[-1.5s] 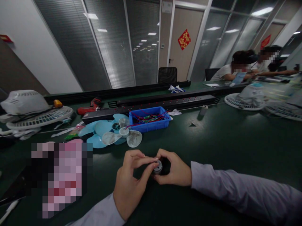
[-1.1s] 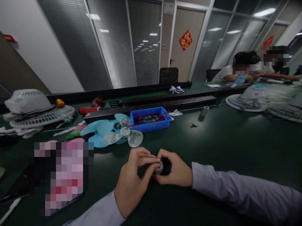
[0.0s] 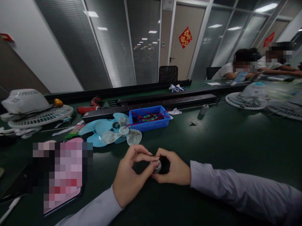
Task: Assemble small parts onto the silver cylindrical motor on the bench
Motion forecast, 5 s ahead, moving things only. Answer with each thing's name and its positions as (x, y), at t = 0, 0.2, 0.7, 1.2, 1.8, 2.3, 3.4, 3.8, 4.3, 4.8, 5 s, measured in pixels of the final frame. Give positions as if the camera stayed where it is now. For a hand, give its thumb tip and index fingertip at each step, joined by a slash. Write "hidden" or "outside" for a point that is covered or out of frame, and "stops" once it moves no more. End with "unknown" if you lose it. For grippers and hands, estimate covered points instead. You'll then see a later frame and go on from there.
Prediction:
left hand: (154, 161)/(147, 153) (134, 174)/(124, 173) (130, 201)/(124, 187) (155, 165)/(147, 157) (157, 165)/(147, 160) (158, 163)/(148, 151) (128, 202)/(123, 190) (149, 164)/(142, 161) (155, 160)/(148, 156) (160, 176)/(148, 154) (159, 177)/(151, 154)
right hand: (153, 178)/(157, 167) (152, 178)/(156, 166) (152, 178)/(155, 167) (153, 177)/(157, 167) (153, 176)/(158, 166) (153, 177)/(158, 166) (153, 178)/(155, 167) (153, 178)/(156, 167) (153, 177)/(157, 165) (157, 176)/(151, 159) (160, 168)/(150, 164)

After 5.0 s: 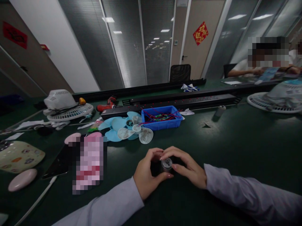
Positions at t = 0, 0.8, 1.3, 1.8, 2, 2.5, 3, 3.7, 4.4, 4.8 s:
silver cylindrical motor: (167, 164) (165, 165) (163, 166) (164, 165) (165, 165) (163, 163) (159, 160) (160, 160) (160, 161) (161, 163)
left hand: (170, 175)/(163, 152) (168, 175)/(162, 153) (167, 174)/(160, 153) (169, 175)/(161, 154) (168, 175)/(160, 153) (166, 172)/(158, 153) (162, 168)/(157, 152) (163, 168)/(160, 153) (164, 168)/(160, 154) (164, 170)/(161, 154)
right hand: (172, 166)/(162, 161) (171, 162)/(165, 158) (164, 165)/(160, 162) (162, 166)/(162, 158) (165, 164)/(160, 160) (178, 162)/(176, 157) (193, 182)/(191, 178) (157, 159)/(157, 156) (160, 162)/(161, 152) (162, 159)/(162, 158)

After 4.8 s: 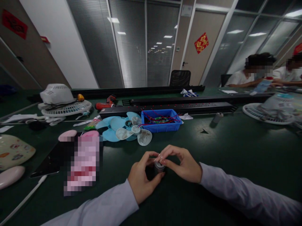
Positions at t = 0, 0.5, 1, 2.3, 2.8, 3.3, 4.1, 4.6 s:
silver cylindrical motor: (159, 166) (160, 166) (160, 166) hidden hidden (151, 170) (154, 165) (156, 166)
right hand: (162, 162)/(161, 161) (159, 165)/(164, 159) (187, 185)/(192, 180) unknown

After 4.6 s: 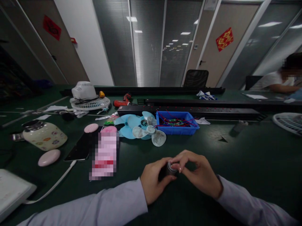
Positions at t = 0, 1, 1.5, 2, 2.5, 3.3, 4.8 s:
left hand: (176, 178)/(177, 162) (175, 179)/(176, 163) (176, 180)/(175, 162) (175, 180)/(175, 162) (176, 180)/(175, 163) (175, 179)/(176, 163) (176, 164)/(173, 166)
right hand: (175, 165)/(179, 171) (173, 167)/(180, 172) (206, 188)/(214, 197) (210, 200)/(218, 207) (177, 164)/(184, 173) (172, 166)/(183, 169) (170, 173)/(170, 165)

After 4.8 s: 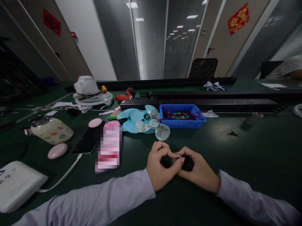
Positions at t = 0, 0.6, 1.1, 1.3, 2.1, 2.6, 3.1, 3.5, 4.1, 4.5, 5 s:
left hand: (181, 159)/(177, 161) (180, 159)/(183, 157) (165, 166)/(166, 163) (156, 172)/(159, 167) (166, 156)/(164, 151) (180, 162)/(175, 160) (177, 157)/(171, 159) (179, 160)/(171, 159) (180, 161)/(173, 152) (182, 158)/(170, 152) (180, 160)/(173, 151)

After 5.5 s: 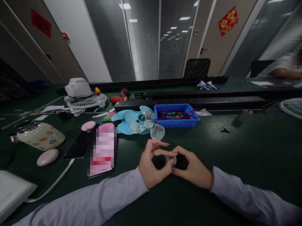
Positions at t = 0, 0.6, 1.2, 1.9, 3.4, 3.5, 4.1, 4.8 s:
silver cylindrical motor: (170, 161) (173, 162) (170, 160) (171, 161) (173, 151) (173, 152) (173, 152) (173, 155)
left hand: (172, 162)/(165, 147) (177, 157)/(164, 145) (180, 161)/(172, 144) (177, 160)/(173, 143) (169, 152)/(166, 146) (172, 150)/(169, 144) (174, 149)/(168, 141) (175, 152)/(165, 139)
right hand: (169, 168)/(171, 161) (168, 169)/(169, 160) (167, 170)/(172, 162) (167, 170)/(171, 162) (170, 160)/(167, 147) (170, 159)/(167, 148) (171, 159)/(168, 149) (169, 164)/(167, 150)

